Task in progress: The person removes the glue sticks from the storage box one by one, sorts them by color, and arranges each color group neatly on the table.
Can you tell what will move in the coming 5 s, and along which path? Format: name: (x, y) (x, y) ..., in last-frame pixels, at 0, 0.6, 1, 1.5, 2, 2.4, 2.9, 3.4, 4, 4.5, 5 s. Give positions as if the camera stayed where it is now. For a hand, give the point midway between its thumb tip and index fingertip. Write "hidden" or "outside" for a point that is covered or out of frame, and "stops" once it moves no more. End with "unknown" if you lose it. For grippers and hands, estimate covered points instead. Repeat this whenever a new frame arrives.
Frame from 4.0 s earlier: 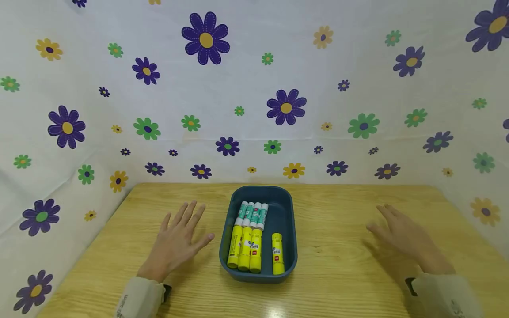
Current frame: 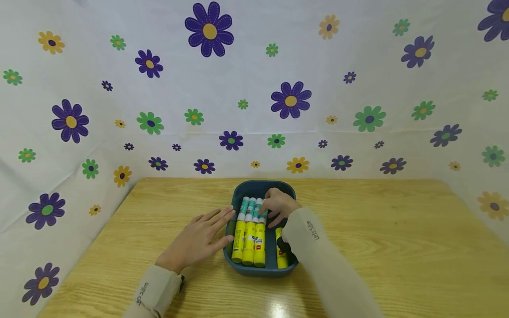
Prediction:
green and white glue stick: (264, 211) (267, 203) (283, 188) (308, 189) (323, 205) (331, 212) (338, 216) (336, 216) (335, 215) (330, 214) (328, 215)
right hand: (263, 201) (265, 195) (281, 180) (304, 183) (320, 197) (329, 205) (334, 208) (332, 209) (331, 208) (328, 207) (323, 208)

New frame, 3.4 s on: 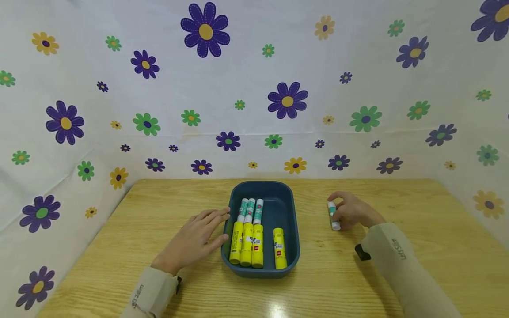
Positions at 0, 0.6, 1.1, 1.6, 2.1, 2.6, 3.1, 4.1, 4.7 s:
right hand: (329, 209) (329, 208) (325, 207) (321, 208) (320, 207) (316, 180) (279, 178) (261, 192) (256, 200)

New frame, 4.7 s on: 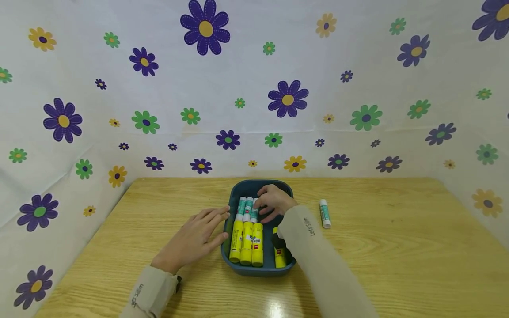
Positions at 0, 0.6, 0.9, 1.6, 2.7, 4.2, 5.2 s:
green and white glue stick: (254, 210) (252, 209) (253, 208) (269, 190) (294, 182) (328, 192) (336, 211)
right hand: (256, 199) (251, 202) (248, 201) (266, 181) (291, 173) (324, 184) (332, 202)

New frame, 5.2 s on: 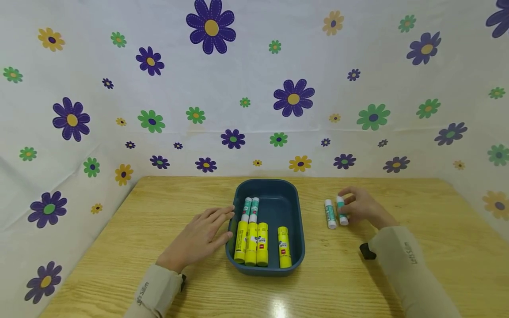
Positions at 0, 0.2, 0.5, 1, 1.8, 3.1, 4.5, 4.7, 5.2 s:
green and white glue stick: (254, 209) (254, 209) (254, 209) (254, 209) (254, 209) (254, 209) (254, 196) (259, 191) (283, 182)
right hand: (337, 203) (336, 205) (335, 205) (337, 203) (312, 167) (256, 190) (253, 190) (258, 183) (282, 175)

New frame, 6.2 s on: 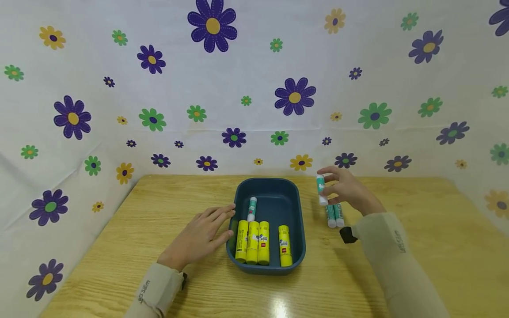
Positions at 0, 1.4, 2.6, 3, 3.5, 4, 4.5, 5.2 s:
green and white glue stick: (322, 190) (351, 207) (345, 209) stops
right hand: (318, 182) (348, 200) (338, 179) (306, 171) (278, 178) (264, 189) (256, 195) (247, 198)

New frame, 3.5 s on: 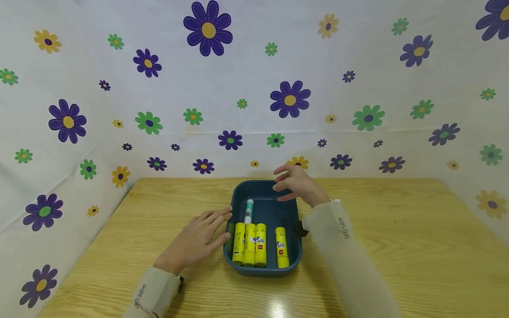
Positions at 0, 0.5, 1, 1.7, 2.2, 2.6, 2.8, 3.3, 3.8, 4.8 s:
green and white glue stick: (249, 211) (249, 211) (249, 211) (242, 210) (241, 204) (244, 198) (247, 194) (261, 186) (276, 185) (304, 189)
right hand: (274, 179) (261, 190) (252, 197) (243, 200) (242, 197) (245, 190) (247, 186) (261, 178) (275, 177) (302, 180)

